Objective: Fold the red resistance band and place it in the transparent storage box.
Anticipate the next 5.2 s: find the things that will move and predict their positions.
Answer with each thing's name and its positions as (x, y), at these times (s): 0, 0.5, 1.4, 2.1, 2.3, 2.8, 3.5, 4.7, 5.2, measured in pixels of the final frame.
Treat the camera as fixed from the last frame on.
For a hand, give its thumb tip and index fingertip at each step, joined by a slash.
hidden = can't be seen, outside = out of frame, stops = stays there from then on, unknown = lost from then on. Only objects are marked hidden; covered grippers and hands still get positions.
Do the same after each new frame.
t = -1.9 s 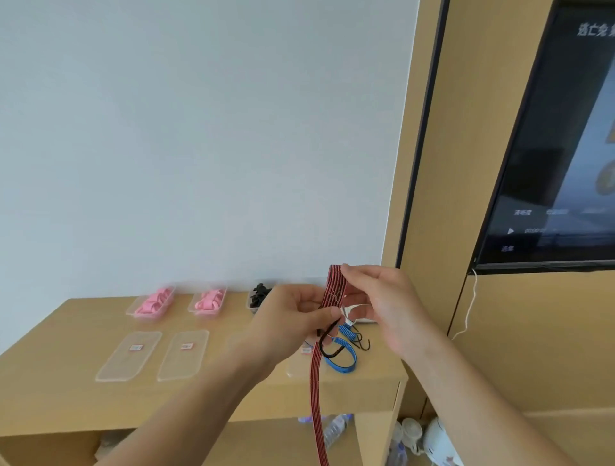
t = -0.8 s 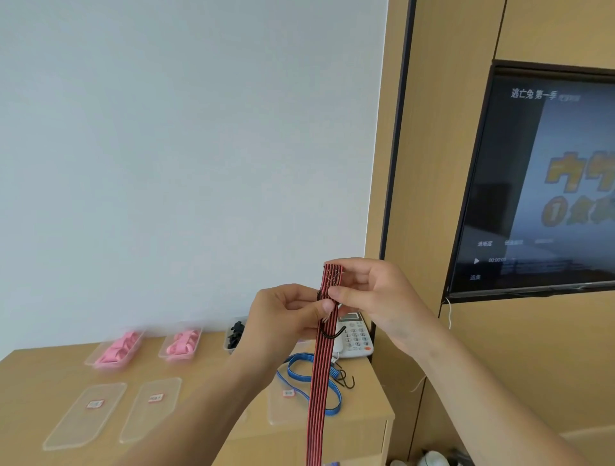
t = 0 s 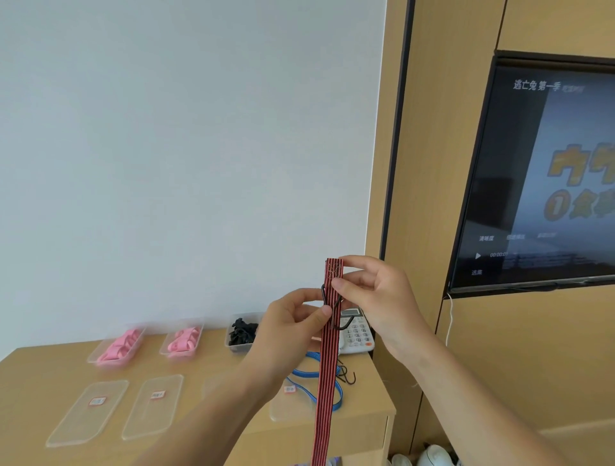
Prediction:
red striped resistance band: (331, 322) (332, 329) (327, 327) (326, 349) (324, 343) (324, 333) (329, 333) (317, 343) (315, 347)
left hand: (328, 306)/(334, 300) (328, 302)/(325, 290) (321, 293)/(335, 324) (318, 314)/(329, 316) (313, 306)/(325, 307) (315, 296)/(324, 287) (321, 308)/(336, 314) (306, 315)/(310, 303) (307, 320)/(309, 306)
right hand: (336, 278)/(338, 257) (333, 296)/(329, 268) (336, 294)/(330, 283) (344, 325)/(323, 315) (346, 318)/(334, 296) (330, 322)/(322, 311) (345, 308)/(337, 296) (324, 329)/(317, 317) (322, 331)/(313, 321)

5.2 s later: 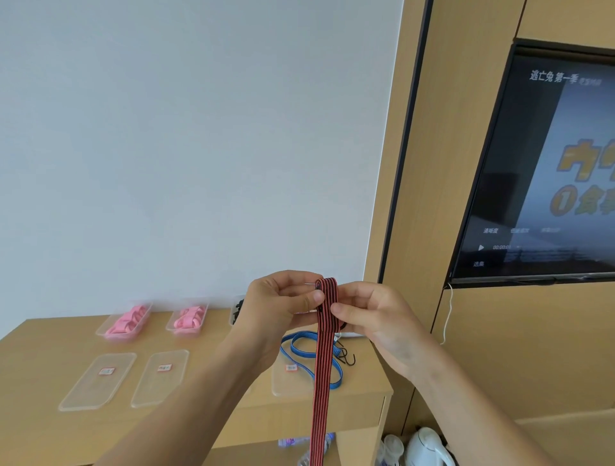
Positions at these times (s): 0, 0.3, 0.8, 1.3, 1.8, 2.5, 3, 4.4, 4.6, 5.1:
red striped resistance band: (326, 322) (334, 319) (338, 339) (335, 356) (333, 346) (343, 334) (333, 356) (345, 348) stops
left hand: (319, 297)/(321, 283) (325, 301)/(337, 311) (328, 311)/(345, 318) (329, 331)/(331, 318) (329, 322)/(330, 303) (333, 314)/(344, 341) (331, 327)/(340, 328) (336, 328)/(353, 336) (337, 330)/(355, 342) (338, 321)/(352, 350)
right hand: (333, 308)/(325, 298) (340, 304)/(333, 290) (342, 320)/(338, 304) (351, 347)/(338, 333) (337, 340)/(332, 328) (349, 327)/(345, 313) (346, 350)/(334, 326) (344, 339)/(349, 317) (346, 341)/(352, 321) (349, 345)/(353, 319)

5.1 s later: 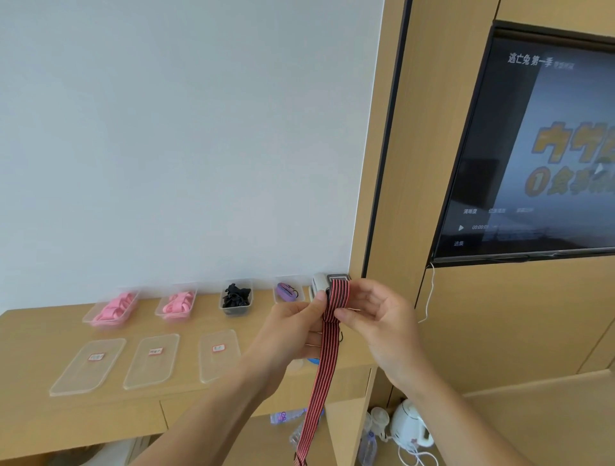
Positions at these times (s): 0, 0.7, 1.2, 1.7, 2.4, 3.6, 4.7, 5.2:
red striped resistance band: (332, 319) (329, 330) (329, 316) (331, 317) (323, 330) (335, 314) (334, 331) (324, 329)
left hand: (325, 292)/(339, 318) (319, 305)/(326, 297) (322, 290)/(326, 288) (324, 294)/(335, 322) (316, 308)/(326, 304) (322, 286)/(338, 316) (327, 303)/(332, 305) (314, 310)/(319, 290)
right hand: (335, 313)/(339, 289) (346, 312)/(340, 293) (334, 314)/(328, 291) (329, 315)/(330, 285) (352, 318)/(333, 287) (335, 309)/(339, 286) (345, 331)/(338, 301) (330, 318)/(326, 307)

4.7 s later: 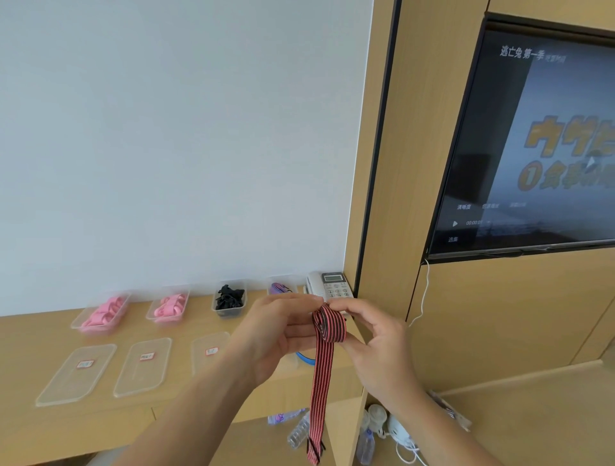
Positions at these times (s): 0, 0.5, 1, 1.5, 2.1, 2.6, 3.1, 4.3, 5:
red striped resistance band: (327, 334) (317, 333) (333, 316) (327, 327) (318, 340) (328, 330) (323, 338) (300, 342) (241, 319)
left hand: (320, 306)/(325, 307) (306, 313)/(311, 293) (317, 305)/(332, 328) (317, 300)/(336, 316) (313, 314)/(316, 303) (320, 307)/(334, 338) (317, 305)/(332, 330) (298, 322)/(309, 329) (230, 331)/(245, 327)
right hand: (338, 334)/(331, 303) (323, 321)/(319, 310) (340, 314)/(335, 299) (329, 335)/(332, 297) (343, 306)/(323, 312) (334, 320)/(325, 306) (326, 335)/(331, 300) (300, 341)/(294, 318) (244, 306)/(240, 304)

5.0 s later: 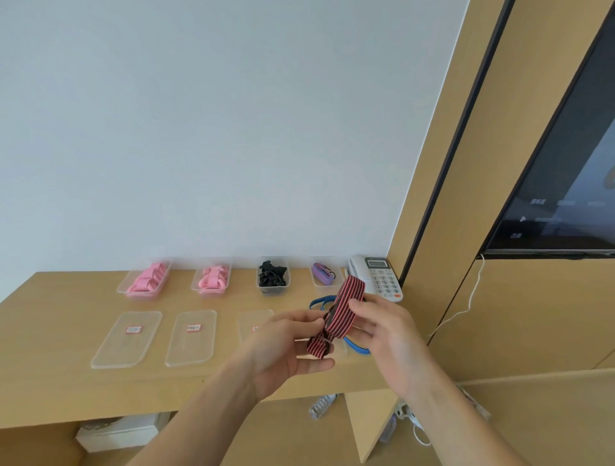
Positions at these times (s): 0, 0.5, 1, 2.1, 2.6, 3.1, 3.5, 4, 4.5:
red striped resistance band: (338, 317) (332, 309) (369, 284) (380, 247) (352, 271) (323, 282) (326, 293) (329, 270) (321, 278)
left hand: (323, 328)/(336, 324) (313, 323)/(323, 314) (348, 287)/(351, 295) (366, 240)/(382, 268) (351, 257)/(354, 264) (328, 276)/(321, 264) (323, 294)/(325, 273) (323, 272)/(316, 266) (319, 278)/(310, 275)
right hand: (349, 305)/(338, 301) (347, 290)/(336, 290) (383, 267)/(374, 270) (380, 247)/(386, 225) (363, 284)/(357, 250) (332, 281)/(326, 282) (324, 300)/(321, 290) (328, 273)/(331, 267) (319, 281)/(325, 274)

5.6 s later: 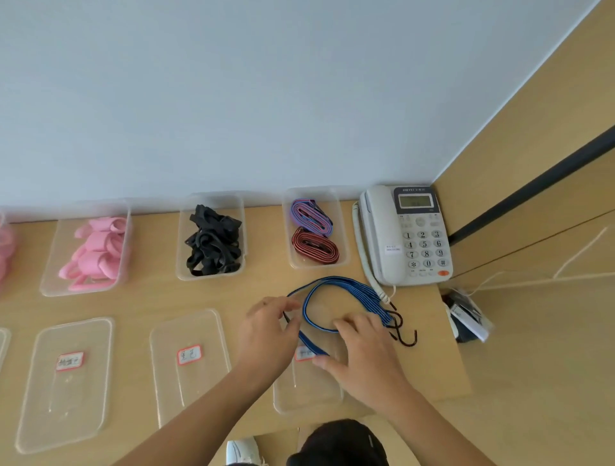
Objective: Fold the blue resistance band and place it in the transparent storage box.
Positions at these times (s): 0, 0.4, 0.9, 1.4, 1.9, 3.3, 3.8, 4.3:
blue striped resistance band: (338, 303) (337, 308) (443, 362) outside hidden hidden hidden hidden
left hand: (297, 311)/(302, 301) (290, 324)/(302, 302) (384, 334)/(391, 276) (508, 439)/(495, 460) unknown
right hand: (312, 354)/(328, 318) (330, 341)/(332, 331) (445, 360)/(438, 354) unknown

